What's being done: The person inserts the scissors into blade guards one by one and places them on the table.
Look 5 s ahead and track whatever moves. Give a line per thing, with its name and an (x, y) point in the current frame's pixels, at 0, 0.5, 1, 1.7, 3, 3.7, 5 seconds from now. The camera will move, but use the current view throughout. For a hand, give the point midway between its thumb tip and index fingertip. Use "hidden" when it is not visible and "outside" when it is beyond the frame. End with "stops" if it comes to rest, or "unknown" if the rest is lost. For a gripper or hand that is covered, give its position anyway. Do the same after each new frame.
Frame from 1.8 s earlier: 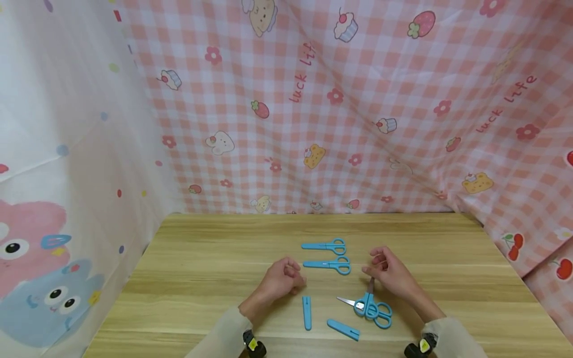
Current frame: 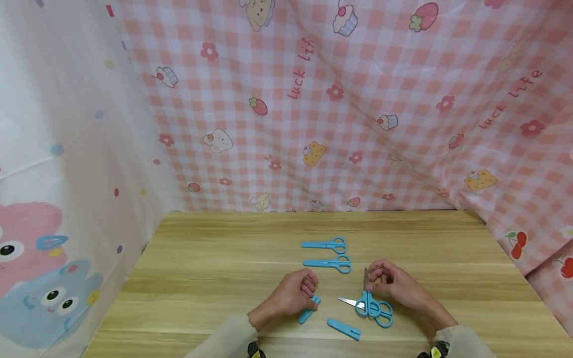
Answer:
blue-handled scissors: (367, 297) (367, 299) (367, 298) (373, 296) (376, 276) (372, 267) (363, 264)
blue blade guard: (309, 310) (309, 309) (310, 303) (310, 302) (311, 298) (307, 283) (301, 268)
left hand: (315, 291) (314, 294) (312, 294) (311, 295) (313, 292) (310, 279) (306, 263)
right hand: (363, 273) (360, 278) (361, 279) (365, 278) (365, 260) (362, 256) (357, 252)

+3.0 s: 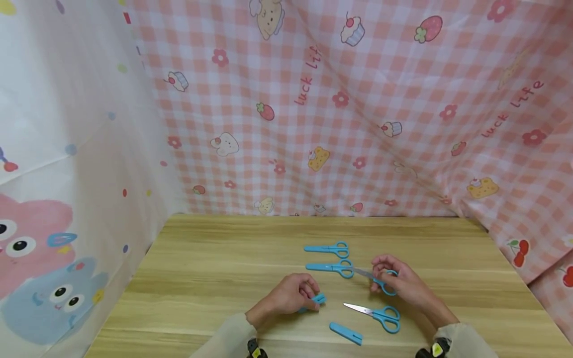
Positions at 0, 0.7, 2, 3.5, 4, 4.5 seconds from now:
blue-handled scissors: (379, 280) (375, 271) (366, 268) (359, 267) stops
blue blade guard: (314, 301) (310, 286) (304, 271) (309, 266) stops
left hand: (316, 295) (313, 282) (309, 266) (309, 260) stops
right hand: (368, 265) (365, 260) (360, 256) (352, 257) stops

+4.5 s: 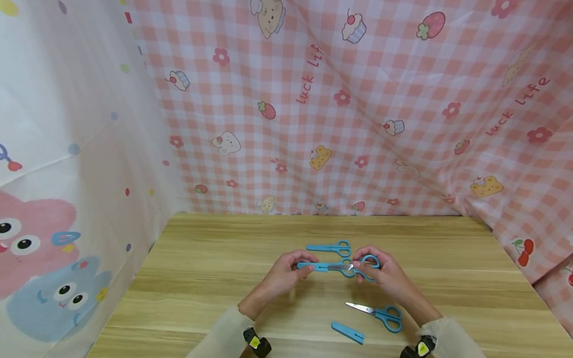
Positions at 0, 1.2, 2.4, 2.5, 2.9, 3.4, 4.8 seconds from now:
blue-handled scissors: (356, 266) (351, 266) (345, 267) (345, 267) (345, 267) (343, 268) (339, 267)
right hand: (349, 257) (344, 257) (338, 257) (337, 257) (337, 256) (337, 257) (332, 257)

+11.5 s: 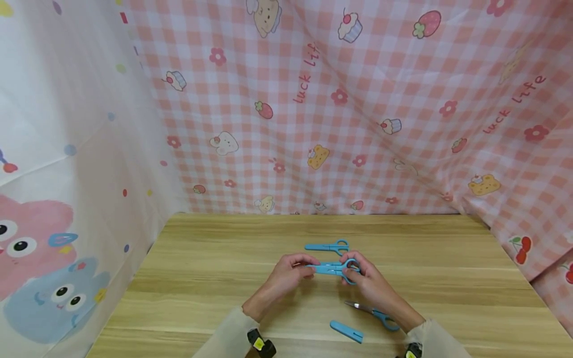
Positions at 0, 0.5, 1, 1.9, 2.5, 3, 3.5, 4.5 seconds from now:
blue-handled scissors: (338, 271) (339, 271) (339, 274) (338, 278) (337, 280) (337, 282) stops
blue blade guard: (321, 270) (321, 271) (321, 273) (321, 277) (319, 280) stops
left hand: (315, 262) (314, 264) (314, 265) (310, 269) stops
right hand: (338, 260) (338, 262) (339, 264) (339, 267) (340, 269) (341, 271) stops

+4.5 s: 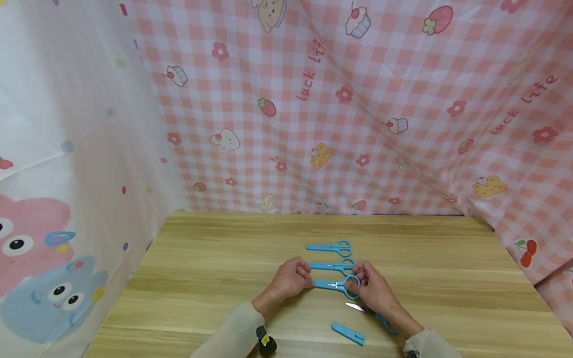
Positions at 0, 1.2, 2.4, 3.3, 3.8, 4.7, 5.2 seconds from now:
left hand: (310, 273) (309, 274) (310, 274) (306, 270) (310, 272) (331, 297) (337, 307)
right hand: (345, 274) (345, 275) (346, 272) (354, 270) (360, 276) (366, 288) (367, 295)

